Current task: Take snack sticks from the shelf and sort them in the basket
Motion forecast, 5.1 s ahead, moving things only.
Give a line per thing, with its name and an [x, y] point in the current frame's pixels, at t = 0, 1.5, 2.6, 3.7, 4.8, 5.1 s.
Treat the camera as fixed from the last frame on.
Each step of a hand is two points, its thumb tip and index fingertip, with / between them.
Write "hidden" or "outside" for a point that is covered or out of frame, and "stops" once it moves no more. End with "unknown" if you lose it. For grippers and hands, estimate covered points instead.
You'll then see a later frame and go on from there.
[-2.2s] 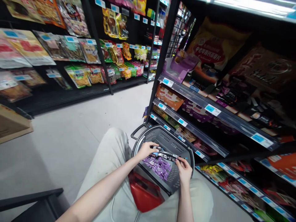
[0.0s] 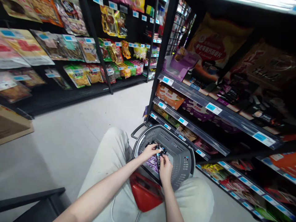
bunch of black snack sticks: [159, 158] [158, 153] [158, 150] [159, 150] stops
left hand: [161, 150]/[161, 148] [159, 149]/[155, 152] [161, 154]/[158, 151] [160, 157]/[158, 155] [160, 155]/[160, 153] [162, 157]/[162, 154]
right hand: [161, 157]/[160, 155] [158, 160]/[157, 156] [159, 159]/[158, 158] [158, 163]/[157, 160] [158, 163]/[158, 159] [161, 159]/[159, 160]

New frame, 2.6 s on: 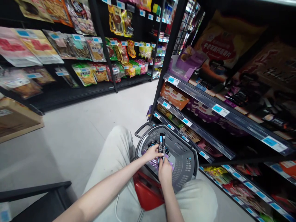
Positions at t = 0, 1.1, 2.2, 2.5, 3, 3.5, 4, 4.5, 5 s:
bunch of black snack sticks: [161, 150] [163, 150] [163, 149] [165, 150] [166, 153] [168, 158] [168, 159] [165, 155] [164, 156]
left hand: [164, 154]/[162, 151] [163, 157]/[162, 156] [164, 156]/[164, 153] [165, 157]/[165, 154] [165, 161]/[167, 158] [167, 166]/[170, 161] [167, 161]/[170, 153] [166, 151]/[167, 149] [166, 151]/[166, 152]
right hand: [162, 160]/[162, 158] [162, 163]/[160, 160] [162, 163]/[162, 159] [165, 159]/[163, 161] [169, 157]/[167, 159] [172, 157]/[171, 160] [170, 157]/[170, 161] [166, 156]/[168, 157] [167, 155]/[168, 154]

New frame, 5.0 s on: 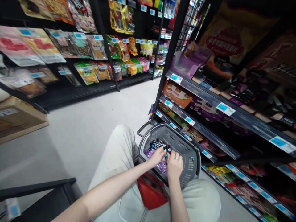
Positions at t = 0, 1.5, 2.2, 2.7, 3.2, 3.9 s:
bunch of black snack sticks: [167, 155] [156, 157] [155, 154] [165, 147] [173, 152] [173, 152]
left hand: [169, 151]/[169, 152] [161, 140]/[161, 141] [156, 135]/[155, 138] [156, 136]/[155, 136] [162, 143]/[160, 143] [165, 149]/[163, 146]
right hand: [170, 155]/[171, 154] [157, 159]/[157, 160] [157, 166]/[155, 159] [178, 155]/[177, 152] [187, 157]/[185, 154] [182, 159]/[185, 155]

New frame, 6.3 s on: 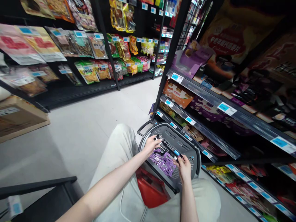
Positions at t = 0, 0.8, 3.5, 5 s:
bunch of black snack sticks: hidden hidden [210, 89] [173, 158]
right hand: [179, 156]/[180, 156] [179, 156]/[179, 155] [208, 91]/[207, 93] [184, 166]/[180, 162]

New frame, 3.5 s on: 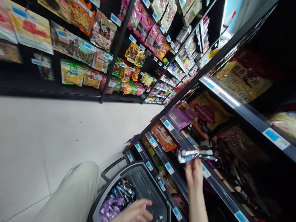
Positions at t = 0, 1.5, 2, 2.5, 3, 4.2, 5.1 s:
bunch of black snack sticks: [197, 155] outside outside outside outside outside outside
right hand: [195, 157]/[193, 157] outside outside outside outside outside outside

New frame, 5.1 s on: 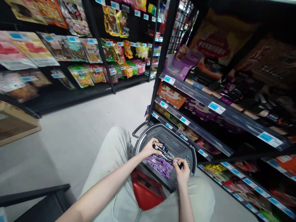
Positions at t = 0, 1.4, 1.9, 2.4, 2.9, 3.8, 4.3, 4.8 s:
bunch of black snack sticks: [167, 155] [161, 170] [161, 173] [161, 153] [165, 151] [167, 163] stops
left hand: [162, 154]/[161, 146] [169, 170]/[169, 173] [165, 178]/[168, 175] [163, 149]/[164, 148] [159, 144]/[159, 142] [165, 166]/[165, 165] [164, 169]/[163, 167] [163, 168]/[163, 166]
right hand: [175, 162]/[178, 164] [174, 160]/[173, 160] [176, 158]/[175, 158] [160, 165]/[161, 163] [171, 160]/[173, 159] [177, 162]/[178, 159] [175, 162]/[178, 159] [179, 161]/[179, 159]

